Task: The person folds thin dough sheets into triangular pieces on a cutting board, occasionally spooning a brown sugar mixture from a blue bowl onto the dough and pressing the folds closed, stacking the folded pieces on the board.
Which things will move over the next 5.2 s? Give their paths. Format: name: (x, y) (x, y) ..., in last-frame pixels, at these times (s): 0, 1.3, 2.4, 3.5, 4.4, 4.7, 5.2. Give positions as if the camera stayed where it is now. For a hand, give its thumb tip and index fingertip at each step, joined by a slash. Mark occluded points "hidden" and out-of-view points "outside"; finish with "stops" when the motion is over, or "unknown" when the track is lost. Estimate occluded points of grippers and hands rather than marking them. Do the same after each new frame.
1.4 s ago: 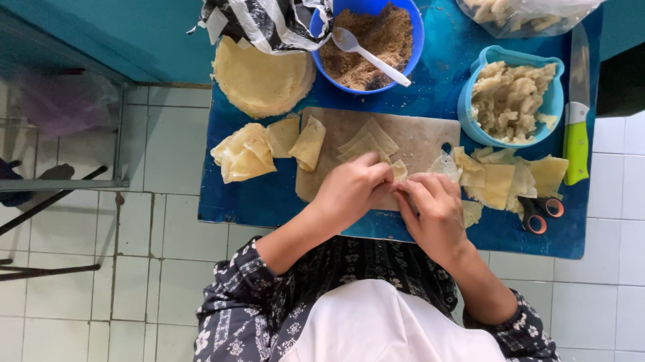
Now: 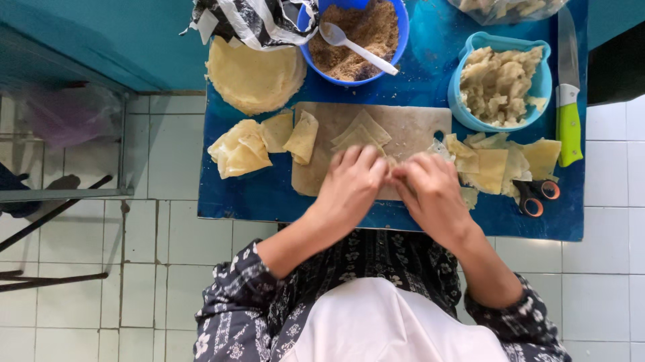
white plastic spoon: (357, 49) (357, 49) (357, 49) (388, 52) (407, 194) (413, 62) (367, 33)
triangular dough wrapper: (357, 139) (357, 139) (357, 139) (357, 139) (357, 139) (357, 139) (384, 169)
left hand: (380, 179)/(381, 169) (346, 143)/(345, 129) (382, 171)/(372, 166) (380, 179)/(379, 163) (374, 177)/(369, 152) (382, 171)/(382, 151) (393, 179)/(385, 177)

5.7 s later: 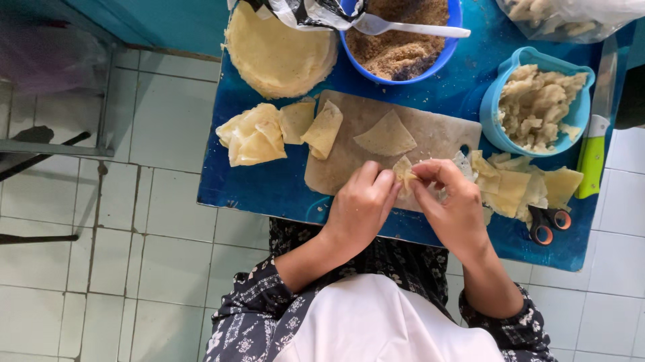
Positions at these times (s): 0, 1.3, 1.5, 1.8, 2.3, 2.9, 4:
left hand: (398, 187)/(391, 179) (395, 185)/(391, 180) (395, 183)/(392, 177) (391, 182)/(390, 177) (397, 187)/(409, 172) (386, 178)/(396, 158) (375, 149)/(368, 129)
right hand: (415, 182)/(420, 168) (409, 184)/(415, 180) (408, 185)/(414, 180) (407, 188)/(409, 179) (406, 171)/(414, 165) (409, 177)/(405, 160) (604, 25)/(620, 13)

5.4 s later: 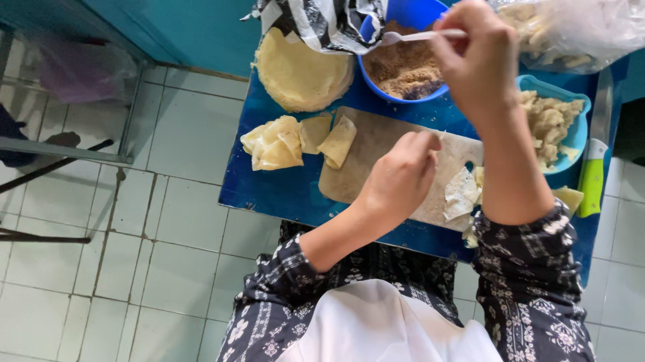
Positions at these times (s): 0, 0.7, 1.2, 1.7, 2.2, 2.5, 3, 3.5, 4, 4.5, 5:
white plastic spoon: (423, 36) (435, 66) (432, 187) (426, 199) (452, 58) (442, 47) stops
triangular dough wrapper: (399, 149) (399, 149) (399, 149) (399, 149) (399, 149) (392, 178) (389, 176) stops
left hand: (429, 160)/(433, 145) (375, 178)/(374, 160) (365, 180)/(365, 163) (370, 181)/(369, 162) (381, 185)/(379, 174) (383, 185)/(383, 180) (385, 190)/(379, 184) (380, 187)/(384, 177) (379, 189)/(378, 185) (380, 188)/(387, 173) (374, 196)/(376, 187)
right hand: (442, 35)/(443, 33) (471, 56)/(459, 57) (467, 193)/(460, 187) (454, 213)/(450, 205) (495, 65)/(491, 64) (468, 86)/(487, 73) (405, 186)/(409, 174) (400, 186)/(401, 179) (399, 192)/(405, 181) (396, 187)/(401, 181) (397, 191)/(400, 187)

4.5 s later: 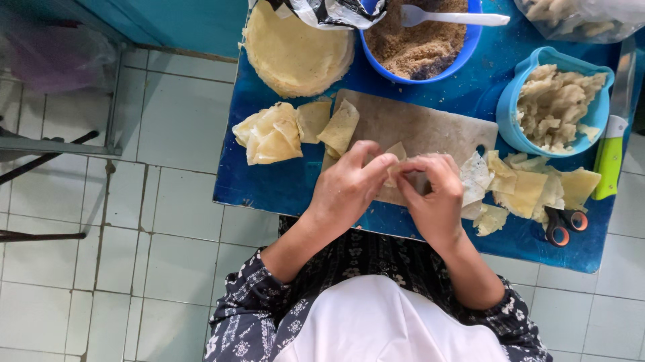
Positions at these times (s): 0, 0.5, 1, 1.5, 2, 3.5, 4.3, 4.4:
left hand: (384, 176)/(391, 160) (377, 184)/(380, 175) (388, 166)/(381, 161) (385, 175)/(378, 171) (375, 187)/(383, 168) (348, 168)/(332, 133) (424, 213)/(440, 199) (457, 223)/(481, 206)
right hand: (400, 174)/(405, 167) (401, 178)/(404, 173) (400, 171)/(402, 166) (399, 180)/(400, 173) (399, 182)/(400, 167) outside (499, 195)/(506, 189) (511, 191)/(513, 186)

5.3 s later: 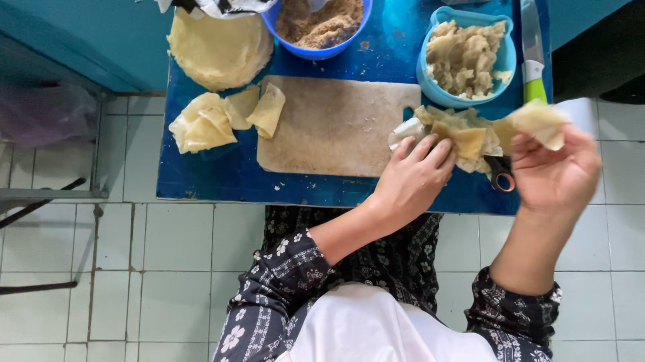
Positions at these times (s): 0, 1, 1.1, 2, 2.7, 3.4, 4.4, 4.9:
translucent dough wrapper: (539, 124) (361, 143) (351, 135) (338, 101) (329, 107) stops
small stack of yellow dough wrappers: (467, 143) (467, 143) (467, 143) (467, 143) (467, 143) (446, 141) (423, 134) (353, 145)
left hand: (441, 173)/(452, 148) (356, 151)/(363, 129) (338, 136)/(344, 121) (321, 107)/(315, 91) (314, 119)/(310, 115) (410, 180)/(418, 152) (347, 135)/(357, 136) (357, 154)/(365, 155)
right hand: (573, 125)/(557, 111) (379, 140)/(380, 136) (368, 125)/(366, 120) (360, 96)/(368, 85) (349, 125)/(344, 118) (471, 144)/(473, 141) (451, 126)/(441, 122) (394, 168)/(377, 154)

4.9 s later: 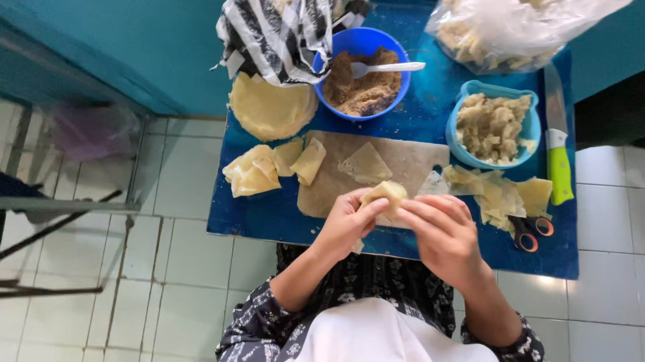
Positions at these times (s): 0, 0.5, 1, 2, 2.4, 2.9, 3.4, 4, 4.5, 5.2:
small stack of yellow dough wrappers: (384, 196) (381, 204) (353, 200) (371, 194) (388, 196) (400, 214) (395, 214) (388, 210) (415, 196) (374, 224)
small pale dough piece: hidden hidden hidden (501, 211) (446, 225) (403, 193) (408, 200) (392, 195) (321, 182) hidden
left hand: (384, 199)/(391, 199) (369, 213)/(375, 205) (332, 171)/(360, 159) (352, 174)/(377, 152) (366, 181)/(391, 153) (397, 205)/(391, 182) (393, 211)/(393, 202) (382, 204)/(386, 196) (321, 188)/(329, 175) (365, 223)/(374, 215)
right hand: (421, 218)/(406, 205) (411, 206)/(404, 196) (492, 201)/(494, 185) (487, 209)/(494, 201) (426, 215)/(432, 209) (425, 207)/(419, 200) (414, 212)/(410, 207) (406, 212)/(402, 206) (447, 194)/(435, 180) (411, 219)/(397, 209)

